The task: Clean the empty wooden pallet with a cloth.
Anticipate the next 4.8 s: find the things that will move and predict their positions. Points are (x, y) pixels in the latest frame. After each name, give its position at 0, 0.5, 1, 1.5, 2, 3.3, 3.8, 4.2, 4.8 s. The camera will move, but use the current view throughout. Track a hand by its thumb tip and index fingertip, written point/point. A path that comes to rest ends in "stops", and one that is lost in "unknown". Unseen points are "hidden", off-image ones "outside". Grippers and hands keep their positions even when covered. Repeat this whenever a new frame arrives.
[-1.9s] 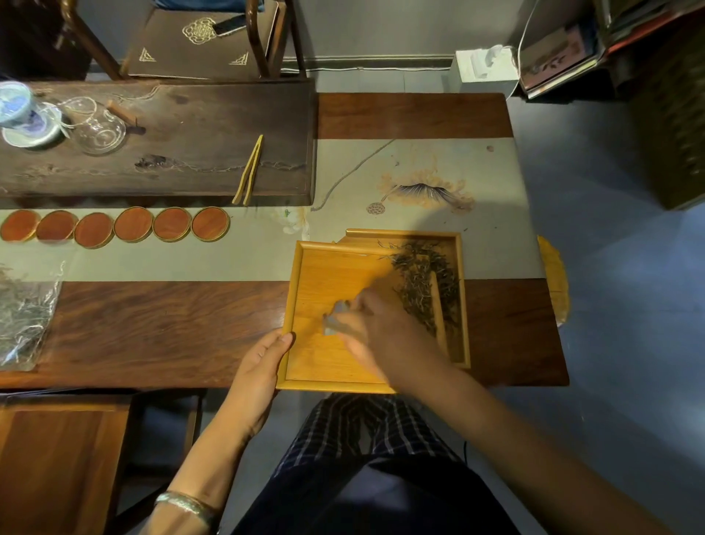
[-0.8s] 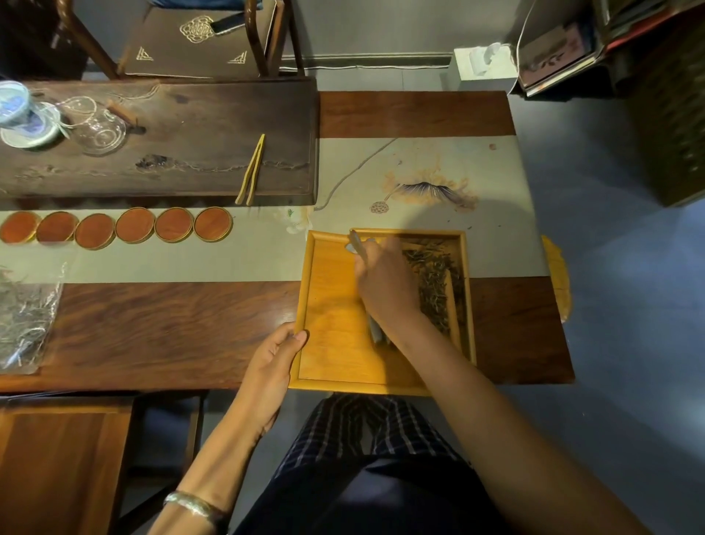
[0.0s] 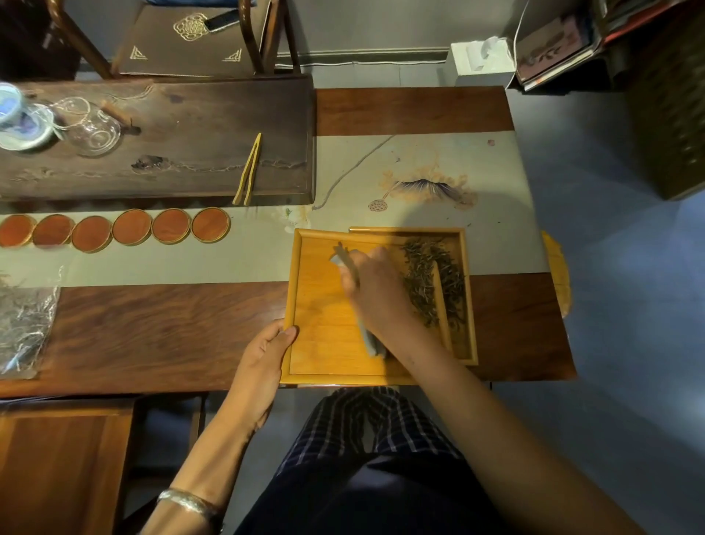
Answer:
square wooden tray: (366, 308) (355, 304) (358, 307) (346, 301) (360, 318) (355, 319) (351, 325) stops
folded gray-blue cloth: (358, 307) (454, 317) (443, 335) (435, 344) (428, 322) (374, 321) (425, 315) (403, 319) (435, 304)
left hand: (293, 327)/(311, 324) (281, 320)/(298, 318) (282, 319)/(302, 318) (269, 322)/(290, 318) (288, 327)/(306, 328) (281, 332)/(301, 332) (276, 333)/(299, 332) (278, 331)/(298, 331) (270, 331)/(290, 336)
right hand: (346, 263)/(347, 259) (419, 312)/(407, 308) (431, 336)/(423, 341) (422, 349)/(421, 360) (420, 321)/(421, 315) (369, 327)/(363, 309) (404, 279)/(407, 271) (379, 290)/(377, 275) (410, 259)/(414, 260)

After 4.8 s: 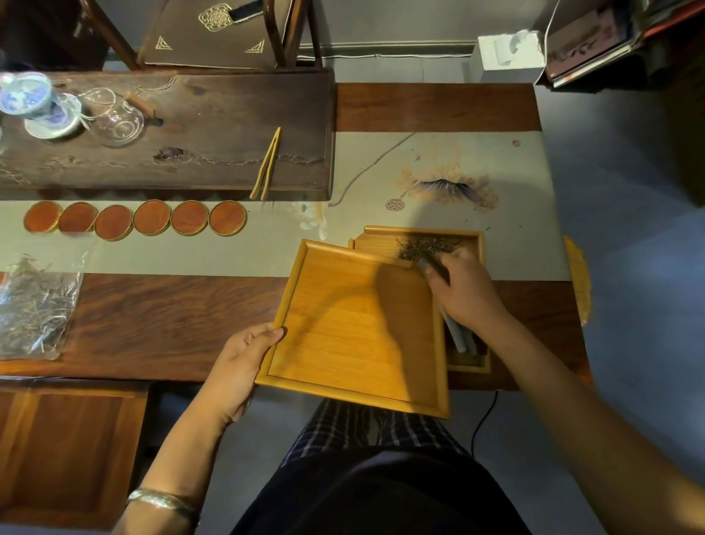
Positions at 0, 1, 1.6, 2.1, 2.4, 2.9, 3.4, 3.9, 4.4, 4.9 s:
square wooden tray: (359, 328) (354, 337) (352, 339) (349, 338) (343, 335) (336, 330) (336, 329) (336, 331) (331, 327) (317, 302)
folded gray-blue cloth: (449, 309) (459, 308) (435, 305) (426, 319) (446, 322) (425, 346) (451, 335) (442, 336) (441, 307) (431, 255)
left hand: (282, 329)/(301, 334) (279, 329)/(297, 340) (281, 329)/(298, 339) (277, 325)/(293, 344) (269, 326)/(288, 336) (265, 322)/(284, 332) (263, 329)/(280, 343) (264, 333)/(284, 343) (254, 342)/(277, 346) (237, 317)/(259, 310)
right hand: (426, 262)/(429, 263) (435, 283)/(443, 285) (426, 307)/(431, 305) (397, 294)/(394, 281) (417, 285)/(416, 279) (394, 317)/(386, 307) (412, 308)/(412, 313) (412, 304)/(408, 291) (421, 269)/(419, 275) (417, 217)/(411, 224)

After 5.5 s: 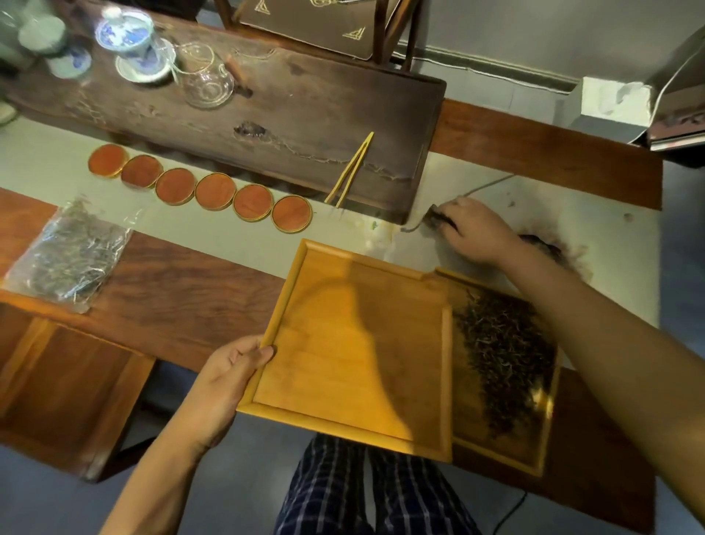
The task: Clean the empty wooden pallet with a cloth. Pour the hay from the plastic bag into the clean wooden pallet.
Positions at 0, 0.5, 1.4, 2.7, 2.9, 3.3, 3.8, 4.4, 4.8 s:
square wooden tray: (357, 349) (348, 341) (350, 330) (250, 304) (267, 302) (290, 311) (284, 311) stops
folded gray-blue cloth: (441, 221) (446, 243) (458, 243) (480, 245) stops
left hand: (271, 348)/(292, 351) (263, 336)/(287, 336) (259, 324)/(287, 321) (160, 310)/(151, 307) (183, 310)/(179, 306) (206, 311)/(209, 308) (174, 296)/(177, 285) (52, 284)/(29, 265) (56, 278)/(34, 262)
right hand: (440, 221)/(438, 213) (466, 232)/(466, 208) (499, 224)/(505, 239) (302, 311)/(298, 309) (317, 307)/(313, 306) (343, 320)/(347, 319) (306, 294)/(320, 282) (112, 195)/(120, 189) (115, 182)/(121, 184)

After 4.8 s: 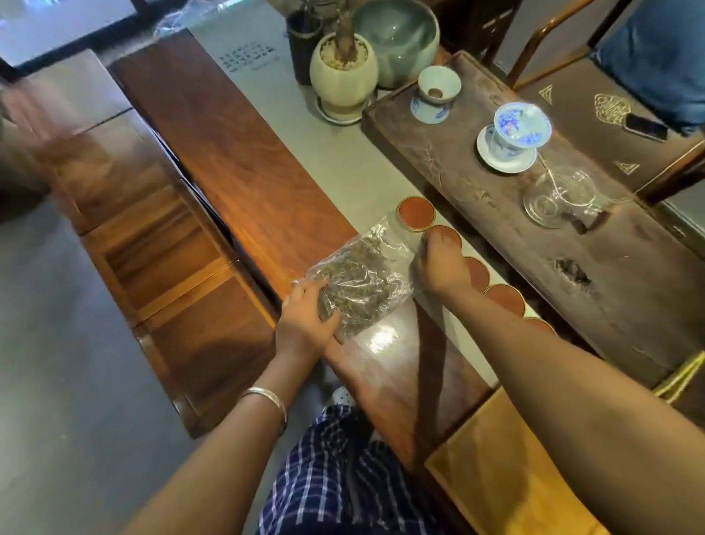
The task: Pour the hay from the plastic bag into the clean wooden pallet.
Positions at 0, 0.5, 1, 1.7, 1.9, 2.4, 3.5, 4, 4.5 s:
clear plastic bag: (361, 278) (374, 282) (463, 389) (518, 477) (516, 475) (525, 480) (561, 488) (587, 477) (629, 507)
bunch of dried hay-like tea leaves: (355, 283) (365, 285) (457, 393) (497, 477) (500, 467) (510, 476) (543, 470) (571, 488) (595, 521)
left hand: (339, 310)/(325, 280) (352, 300)/(342, 286) (480, 379)/(487, 412) (515, 417)/(505, 450) (500, 410)/(491, 443) (516, 444)/(508, 475) outside/(599, 410) outside/(605, 413) outside/(698, 459)
right hand: (427, 249)/(428, 250) (434, 274)/(430, 281) (484, 408)/(493, 420) (602, 505)/(588, 528) (601, 516)/outside (612, 507)/(587, 519) (640, 502)/(596, 511) (581, 515)/(544, 522) (520, 516)/(559, 481)

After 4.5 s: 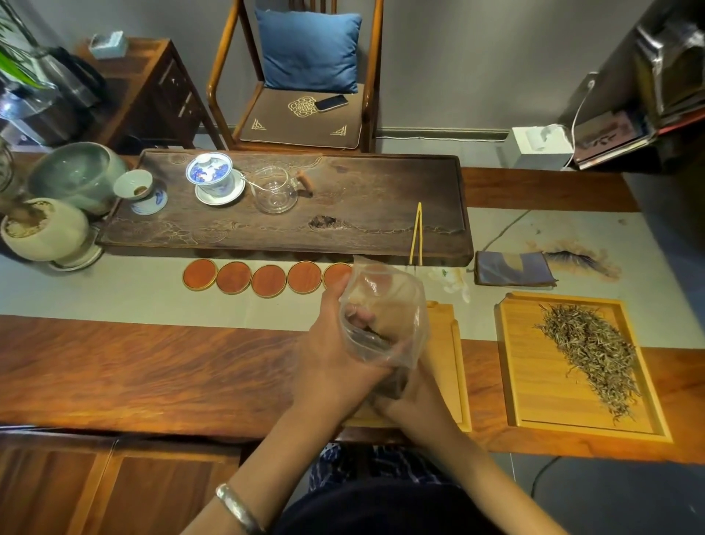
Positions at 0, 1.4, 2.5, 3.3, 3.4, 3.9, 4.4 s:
clear plastic bag: (382, 325) (392, 412) (395, 365) (405, 337) (409, 336) (419, 332) (429, 353)
bunch of dried hay-like tea leaves: (377, 351) (390, 439) (392, 365) (398, 338) (399, 338) (397, 361) (398, 346)
left hand: (413, 349)/(356, 274) (381, 438)/(374, 432) (361, 351)/(371, 386) (366, 323)/(360, 342) (367, 322)/(362, 341) (371, 308)/(367, 336) (370, 336)/(363, 357)
right hand: (357, 391)/(367, 348) (409, 418)/(398, 418) (432, 370)/(422, 370) (448, 324)/(446, 353) (453, 324)/(451, 355) (471, 323)/(469, 359) (540, 320)/(458, 362)

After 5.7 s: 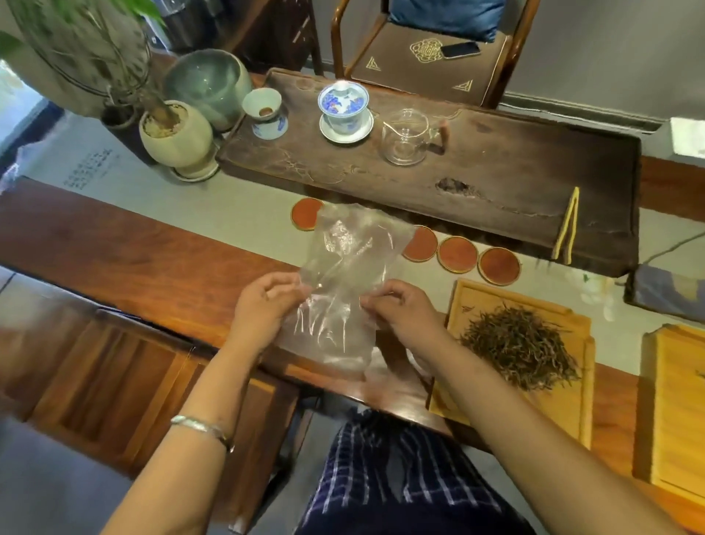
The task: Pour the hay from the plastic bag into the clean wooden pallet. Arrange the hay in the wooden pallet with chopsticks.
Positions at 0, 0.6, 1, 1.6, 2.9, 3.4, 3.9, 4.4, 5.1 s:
clear plastic bag: (344, 285) (329, 299) (334, 299) (339, 301) stops
bamboo chopsticks (tongs): (567, 225) (567, 225) (567, 225) (562, 226) (519, 395) (518, 400) (507, 390) (500, 403) (482, 417)
bunch of dried hay-like tea leaves: (519, 346) (519, 346) (519, 346) (519, 346) (519, 346) (509, 350) (508, 352) stops
left hand: (308, 290)/(302, 280) (303, 306)/(291, 307) (326, 291)/(319, 279) (452, 339)/(455, 339) (443, 343)/(441, 347) stops
right hand: (362, 300)/(367, 302) (360, 304)/(369, 319) (494, 273)/(497, 291) (579, 231)/(566, 215) (520, 408)/(525, 389) (523, 413)/(524, 398) (508, 405)/(511, 387) (501, 419)/(505, 399) (489, 437)/(493, 412)

